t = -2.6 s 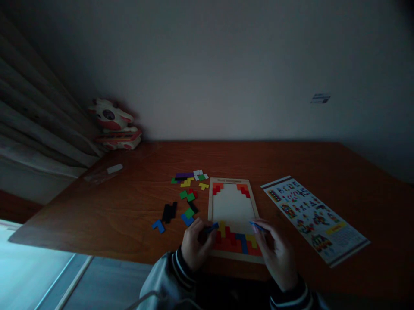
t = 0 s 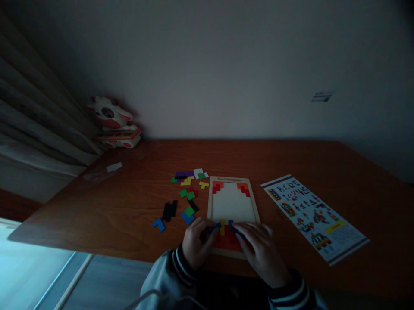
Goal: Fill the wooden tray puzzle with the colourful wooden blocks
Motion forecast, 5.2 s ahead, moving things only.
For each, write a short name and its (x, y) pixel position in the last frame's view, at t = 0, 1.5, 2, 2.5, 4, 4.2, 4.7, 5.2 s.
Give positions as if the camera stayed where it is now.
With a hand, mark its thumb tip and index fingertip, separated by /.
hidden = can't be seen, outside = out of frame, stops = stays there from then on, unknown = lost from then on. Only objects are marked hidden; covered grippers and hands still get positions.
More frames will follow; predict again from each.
blue L-shaped block: (215, 226) (248, 230) (248, 230) (251, 229) (247, 235) (247, 235) (247, 235) hidden
left hand: (217, 230)/(218, 229) (237, 267)/(238, 242) (235, 260)/(237, 243) (235, 260)/(236, 244) (222, 253)/(221, 236) (223, 257)/(220, 237) (200, 211)/(199, 197) (170, 216)/(161, 206)
right hand: (240, 237)/(233, 226) (255, 227)/(250, 220) (253, 229)/(248, 223) (247, 237)/(242, 228) (253, 233)/(254, 218) (251, 230)/(254, 214) (252, 215)/(255, 220) (216, 193)/(215, 189)

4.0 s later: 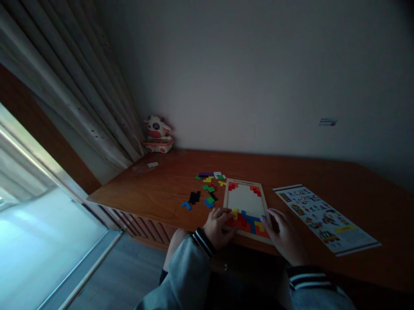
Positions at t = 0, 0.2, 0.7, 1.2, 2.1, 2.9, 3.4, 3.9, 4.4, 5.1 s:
green square block: (198, 177) (198, 177) (198, 177) (198, 177) (198, 177) (194, 185) (193, 185) (192, 185) stops
heap of coloured blocks: (213, 178) (213, 178) (213, 178) (213, 178) (210, 181) (205, 188) (210, 194) (209, 190) (204, 187) (201, 182)
left hand: (236, 229)/(236, 217) (237, 231)/(236, 216) (219, 196)/(219, 186) (194, 201)/(187, 194) (195, 201)/(194, 194) (195, 198)/(197, 193) (196, 197)/(199, 188) (203, 195)/(205, 187) (196, 198)/(196, 191) (190, 201)/(190, 195)
right hand: (263, 220)/(265, 211) (262, 218)/(266, 209) (263, 207)/(266, 214) (233, 188)/(232, 186) (200, 183)/(199, 178) (203, 190)/(206, 186) (205, 178)/(208, 175) (211, 192)/(216, 184) (213, 202)/(214, 193) (217, 213)/(216, 205)

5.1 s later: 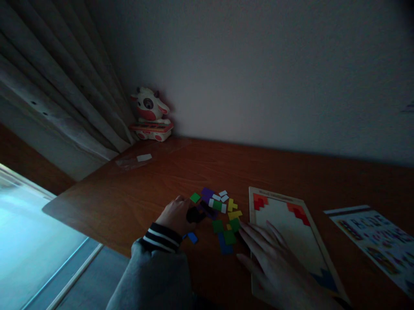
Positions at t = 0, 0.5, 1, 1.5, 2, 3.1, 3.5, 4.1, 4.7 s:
left hand: (195, 223)/(195, 211) (198, 222)/(204, 207) (185, 220)/(190, 213) (192, 219)/(193, 213) (194, 222)/(195, 213) (193, 214)/(194, 212) (194, 215)/(197, 213) (193, 218)/(196, 206) (193, 215)/(200, 211)
right hand: (241, 254)/(236, 232) (214, 228)/(208, 215) (208, 222)/(202, 215) (205, 219)/(197, 213) (205, 219)/(200, 215) (212, 207)/(213, 205) (212, 214)/(212, 210) (212, 214)/(206, 213) (209, 219)/(204, 215)

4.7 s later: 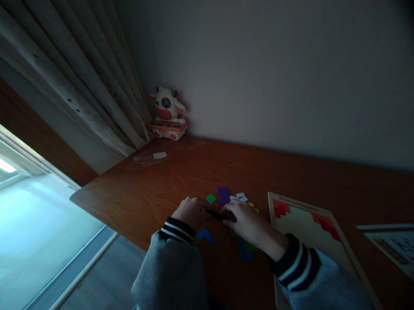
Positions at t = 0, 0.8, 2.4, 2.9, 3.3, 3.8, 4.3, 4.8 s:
bunch of black bar blocks: (217, 215) (221, 215) (223, 216) (221, 216) (222, 216) (218, 215) (273, 219) (308, 236)
left hand: (209, 215)/(217, 212) (212, 218)/(214, 216) (212, 217)/(222, 213) (212, 218)/(214, 209) (212, 218)/(219, 213) (211, 217)/(217, 214) (276, 227)/(263, 208) (313, 236)/(302, 232)
right hand: (226, 222)/(220, 217) (268, 246)/(265, 244) (231, 206)/(222, 205) (227, 219)/(217, 216) (228, 221)/(221, 216) (227, 218)/(220, 216) (283, 229)/(274, 220) (320, 250)/(310, 244)

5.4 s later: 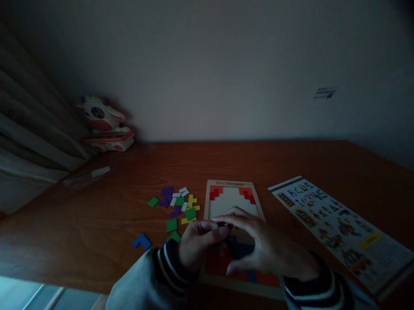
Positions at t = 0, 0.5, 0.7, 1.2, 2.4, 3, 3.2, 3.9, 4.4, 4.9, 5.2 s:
black bar block: hidden hidden hidden hidden hidden hidden hidden (240, 203) (245, 209) (244, 210) (234, 190)
bunch of black bar blocks: (224, 226) (222, 227) (220, 228) (225, 225) (228, 218) (226, 217) (223, 217) (221, 214) (215, 217) stops
left hand: (227, 229)/(227, 239) (226, 231)/(228, 236) (221, 225)/(226, 225) (226, 230)/(230, 226) (228, 226)/(232, 215) (230, 223)/(233, 217) (228, 223)/(230, 217) (221, 218)/(225, 212) (216, 219)/(219, 215) stops
right hand: (228, 280)/(212, 221) (224, 272)/(210, 219) (223, 257)/(214, 216) (227, 236)/(225, 232) (229, 226)/(223, 219) (232, 223)/(227, 215) (232, 222)/(230, 220) (244, 207)/(240, 206) (249, 211)/(246, 214) (250, 210)/(245, 208) (240, 191)/(237, 191)

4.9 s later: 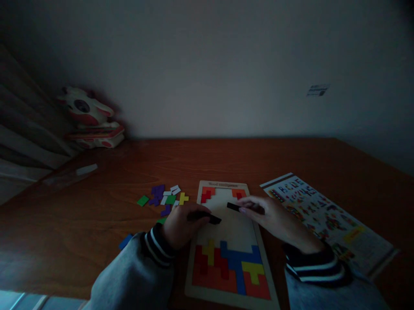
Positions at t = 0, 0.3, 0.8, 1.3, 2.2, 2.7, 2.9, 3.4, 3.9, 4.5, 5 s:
black bar block: (235, 208) (226, 187) (222, 190) stops
black bar block: hidden hidden hidden (214, 214) (222, 193) stops
black bar block: hidden hidden hidden hidden hidden (212, 211) (220, 201) (223, 198) stops
black bar block: hidden hidden hidden hidden hidden hidden hidden hidden (213, 214) (223, 205) (222, 202)
right hand: (241, 207)/(236, 205) (232, 188)/(229, 189) (228, 197)/(223, 195) (219, 210)/(216, 205) (228, 201)/(224, 195) (218, 211)/(215, 211) (228, 204)/(225, 205) (231, 205)/(226, 202) (217, 218)/(213, 214) (233, 208)/(227, 208) (230, 209)/(224, 204)

